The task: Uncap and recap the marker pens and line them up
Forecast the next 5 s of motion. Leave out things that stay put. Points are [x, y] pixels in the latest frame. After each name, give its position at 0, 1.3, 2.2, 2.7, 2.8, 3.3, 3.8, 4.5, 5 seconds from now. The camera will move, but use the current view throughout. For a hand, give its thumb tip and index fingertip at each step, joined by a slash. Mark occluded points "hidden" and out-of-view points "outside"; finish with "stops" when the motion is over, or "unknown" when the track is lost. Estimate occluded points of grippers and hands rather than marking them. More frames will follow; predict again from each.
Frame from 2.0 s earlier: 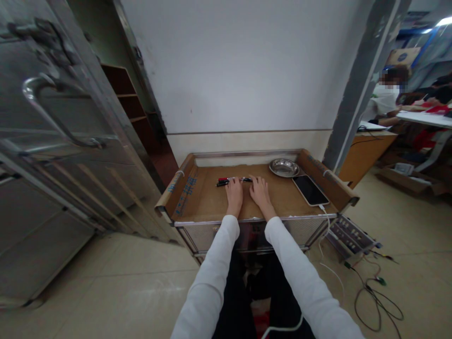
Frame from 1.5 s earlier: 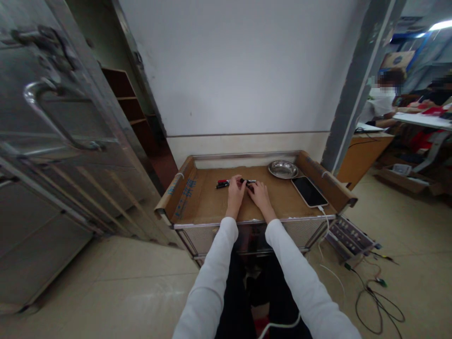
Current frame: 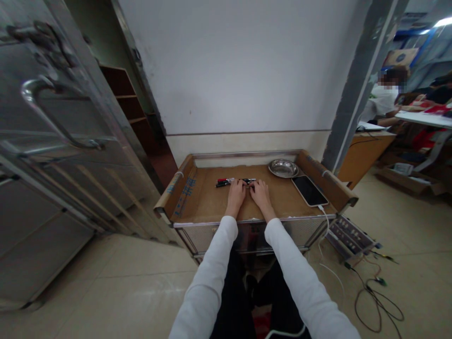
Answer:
black marker pen: [224, 186] [224, 185] [246, 183] stops
left hand: [242, 187]/[246, 185] [235, 187]/[231, 180] [248, 184]/[246, 182] [247, 181]/[242, 175] [245, 180]/[240, 175] [234, 177]/[231, 175] [236, 178]/[232, 176] [242, 182]/[238, 182] [244, 186]/[245, 185]

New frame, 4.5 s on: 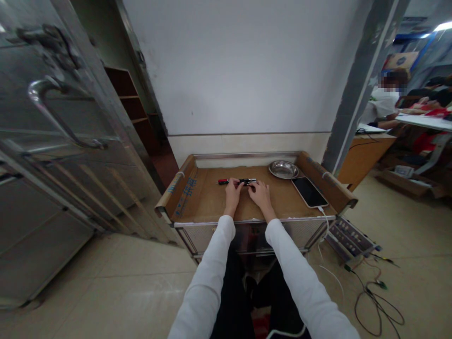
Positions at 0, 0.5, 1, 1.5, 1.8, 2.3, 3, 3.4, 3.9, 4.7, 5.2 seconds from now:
black marker pen: [224, 184] [224, 184] [224, 184] [224, 184] [224, 184] [224, 184] [227, 183] [234, 180] [246, 182] [245, 184] [249, 185]
left hand: [242, 183]/[239, 182] [244, 186]/[246, 186] [245, 189]/[249, 189] [244, 187]/[248, 186] [245, 189]/[247, 188] [243, 188]/[241, 187] [233, 186]/[230, 180] [233, 184]/[234, 182] [249, 183]/[244, 175] [236, 178]/[233, 175] [245, 182]/[243, 182]

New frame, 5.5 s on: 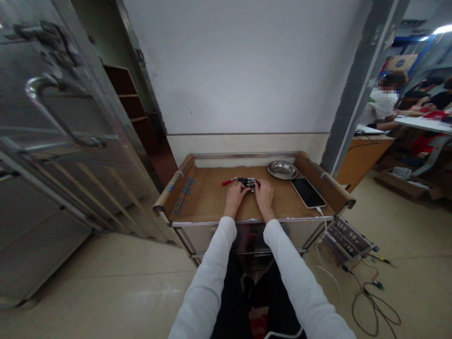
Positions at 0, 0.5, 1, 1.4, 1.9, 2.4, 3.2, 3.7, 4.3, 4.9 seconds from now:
red marker pen: [229, 181] [229, 181] [229, 181] [229, 181] [229, 181] [229, 181] [229, 179] [244, 184] [244, 185] [248, 187]
left hand: [248, 188]/[245, 189] [244, 186]/[243, 187] [240, 183]/[240, 183] [245, 189]/[246, 189] [243, 188]/[244, 188] [244, 184]/[245, 186] [228, 185]/[228, 184] [243, 183]/[241, 176] [229, 179]/[229, 177] [247, 186]/[244, 187]
right hand: [257, 182]/[256, 183] [254, 183]/[253, 184] [249, 189]/[248, 187] [253, 186]/[253, 183] [253, 188]/[252, 186] [258, 188]/[254, 188] [255, 187]/[253, 183] [249, 186]/[246, 183] [246, 188]/[243, 186] [257, 180]/[254, 177]

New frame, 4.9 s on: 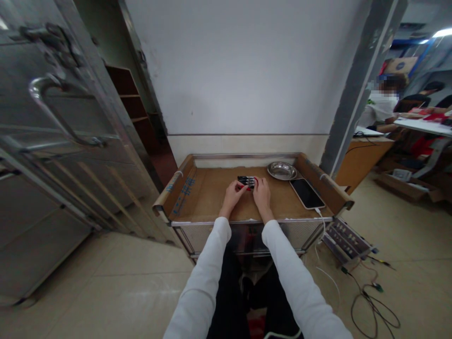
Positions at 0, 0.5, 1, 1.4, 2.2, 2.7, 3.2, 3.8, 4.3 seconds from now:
left hand: [246, 187]/[243, 188] [243, 189]/[243, 189] [240, 186]/[242, 186] [242, 188]/[242, 188] [230, 185]/[233, 185] [230, 184]/[232, 183] [237, 187]/[240, 186] [241, 190]/[244, 189] [241, 185]/[244, 182]
right hand: [256, 181]/[253, 178] [249, 186]/[246, 184] [249, 189]/[248, 187] [253, 188]/[251, 188] [257, 189]/[255, 183] [257, 189]/[256, 184] [256, 189]/[255, 184] [250, 189]/[251, 188] [251, 183]/[251, 183]

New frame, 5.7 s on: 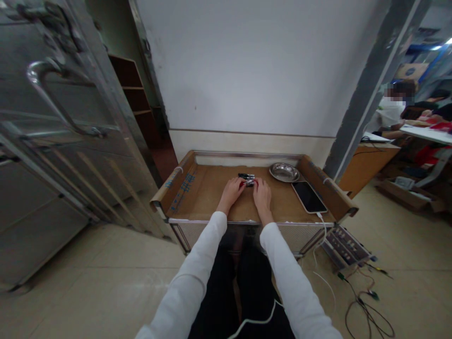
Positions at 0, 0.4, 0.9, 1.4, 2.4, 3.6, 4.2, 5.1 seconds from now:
red marker pen: [248, 184] [244, 184] [227, 179] [223, 180] stops
black marker pen: [246, 184] [246, 184] [246, 184] [248, 185] [248, 186] [248, 184] [243, 182] [225, 183]
left hand: [245, 185]/[246, 184] [243, 183]/[244, 181] [227, 181]/[228, 181] [240, 186]/[241, 184] [244, 188]/[245, 188] [245, 189]/[245, 187] [240, 185]/[243, 180] [229, 184]/[230, 183]
right hand: [256, 183]/[255, 181] [250, 188]/[247, 173] [253, 190]/[250, 186] [254, 189]/[253, 187] [252, 187]/[250, 187] [256, 185]/[255, 184] [248, 189]/[247, 172] [252, 190]/[249, 185]

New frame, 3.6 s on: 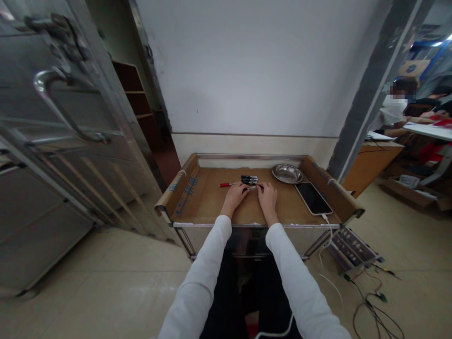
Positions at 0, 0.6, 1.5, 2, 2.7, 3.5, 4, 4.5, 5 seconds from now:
black marker pen: [251, 186] [247, 184] [228, 185] stops
left hand: [248, 191]/[249, 189] [244, 187]/[247, 182] [232, 186]/[233, 185] [241, 190]/[242, 186] [244, 191]/[245, 190] [245, 187]/[246, 186] [245, 187]/[248, 182] [248, 192]/[250, 187] [247, 189]/[246, 187]
right hand: [260, 187]/[258, 186] [252, 191]/[250, 174] [256, 192]/[253, 187] [256, 191]/[254, 188] [255, 191]/[254, 189] [255, 187]/[251, 184] [251, 189]/[247, 187] [254, 186]/[253, 184] [259, 185]/[257, 184]

